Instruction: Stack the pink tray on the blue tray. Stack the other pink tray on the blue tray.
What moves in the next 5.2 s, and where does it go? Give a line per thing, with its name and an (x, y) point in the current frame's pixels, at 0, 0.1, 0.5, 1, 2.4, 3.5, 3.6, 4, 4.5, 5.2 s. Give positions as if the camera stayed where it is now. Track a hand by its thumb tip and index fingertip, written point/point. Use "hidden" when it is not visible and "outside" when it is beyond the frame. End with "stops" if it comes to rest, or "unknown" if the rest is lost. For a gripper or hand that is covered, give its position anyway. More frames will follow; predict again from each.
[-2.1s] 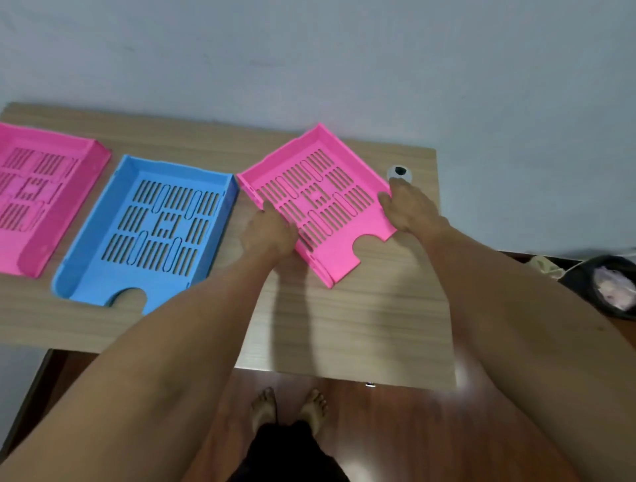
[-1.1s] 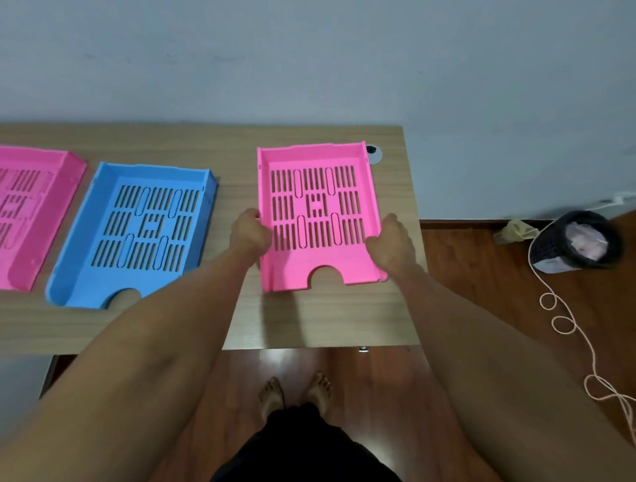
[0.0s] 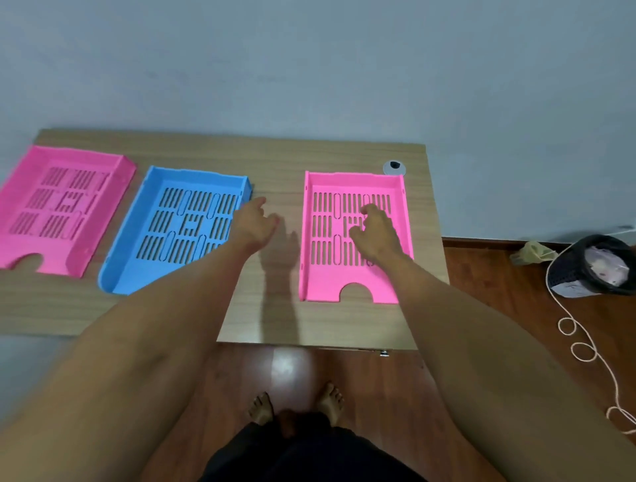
blue plastic paper tray: (188, 228) (188, 228) (188, 228) (184, 227) (341, 210) (354, 217) (354, 217) (353, 217) (358, 216) (358, 216)
left hand: (276, 214)/(260, 200) (251, 214)/(236, 200) (144, 224)/(136, 216) (108, 254)/(121, 243) (276, 236)/(286, 230) (305, 235)/(302, 230) (307, 233)/(304, 230) (307, 233)/(302, 229) (299, 223)/(286, 219) (114, 206)/(111, 197)
right hand: (353, 230)/(362, 211) (329, 229)/(339, 207) (226, 233)/(239, 216) (214, 258)/(232, 224) (399, 234)/(395, 217) (410, 230)/(404, 219) (407, 229)/(403, 217) (411, 232)/(404, 240) (408, 213)/(410, 205) (214, 200)/(216, 182)

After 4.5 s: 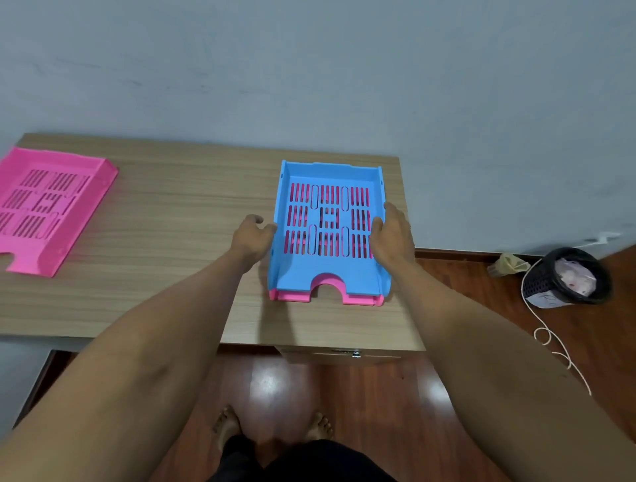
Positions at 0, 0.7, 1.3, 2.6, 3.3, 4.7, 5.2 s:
pink plastic paper tray: (44, 206) (44, 206) (51, 205) (68, 215) (199, 167) (333, 204) (331, 205)
left hand: (272, 223)/(261, 220) (89, 202)/(88, 194) outside outside (72, 207)/(94, 203) (272, 237)/(274, 231) (269, 224)/(269, 232)
right hand: (375, 215)/(379, 208) (189, 199)/(193, 182) (20, 230)/(36, 222) (70, 238)/(73, 231) (223, 212)/(223, 198) (395, 243)/(392, 236) (394, 237)/(391, 244)

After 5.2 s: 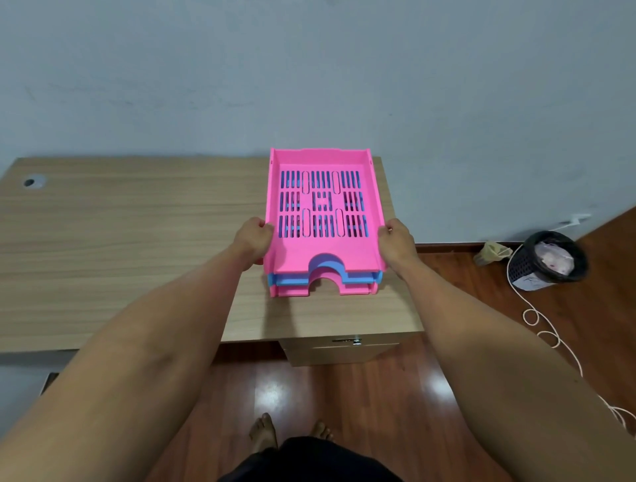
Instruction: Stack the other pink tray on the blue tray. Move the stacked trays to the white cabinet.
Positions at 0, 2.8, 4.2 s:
pink plastic paper tray: (323, 240) outside hidden
blue plastic paper tray: (323, 224) outside hidden

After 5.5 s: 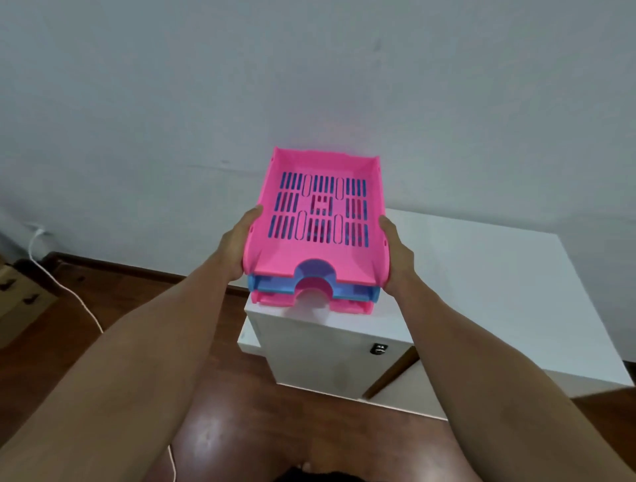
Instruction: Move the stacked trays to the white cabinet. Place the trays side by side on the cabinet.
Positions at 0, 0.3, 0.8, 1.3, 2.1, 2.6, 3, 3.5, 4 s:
blue plastic paper tray: (319, 230) (321, 228) (321, 218) stops
pink plastic paper tray: (321, 209) (324, 208) (325, 198) (326, 199) (337, 197) (420, 228) (464, 267) (449, 293) (432, 280)
left hand: (266, 211)/(276, 225) (267, 205)/(277, 219) (271, 191)/(283, 206) (271, 188)/(282, 203) (276, 208)/(280, 194) (367, 254)/(369, 234) (421, 297)/(414, 275) (411, 320)/(401, 300) (399, 308)/(384, 297)
right hand: (374, 221)/(366, 235) (374, 218)/(366, 231) (369, 204)/(362, 220) (371, 202)/(372, 215) (399, 232)/(386, 218) (519, 274)/(506, 261) (575, 315)/(580, 300) (546, 331)/(545, 321) (514, 317)/(498, 299)

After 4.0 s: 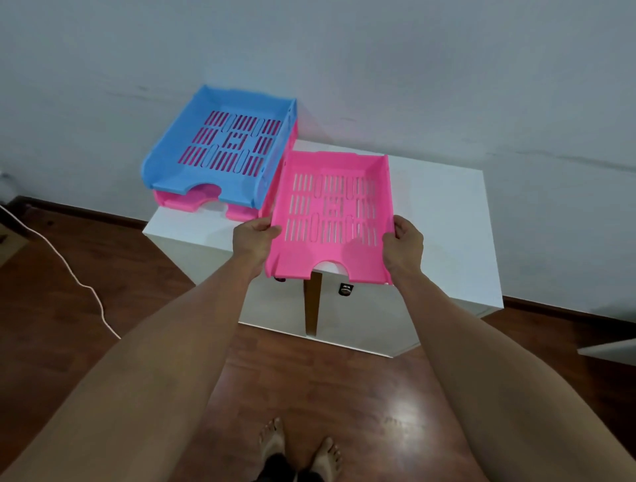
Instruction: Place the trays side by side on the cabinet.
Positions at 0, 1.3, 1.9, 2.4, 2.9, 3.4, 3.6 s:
blue plastic paper tray: (232, 144) (232, 144) (232, 144) (229, 141) (231, 126) (329, 132) (390, 148)
pink plastic paper tray: (333, 210) (331, 177) stops
left hand: (279, 230)/(271, 221) (270, 207)/(260, 217) (197, 172)/(185, 172) (151, 156)/(152, 152) (139, 137)/(148, 136) (244, 151)/(252, 148) (317, 172)/(324, 165)
right hand: (393, 241)/(381, 224) (381, 201)/(378, 198) (298, 176)/(308, 161) (255, 171)/(263, 166) (268, 163)/(265, 157) (390, 178)/(384, 168) (473, 198)/(462, 189)

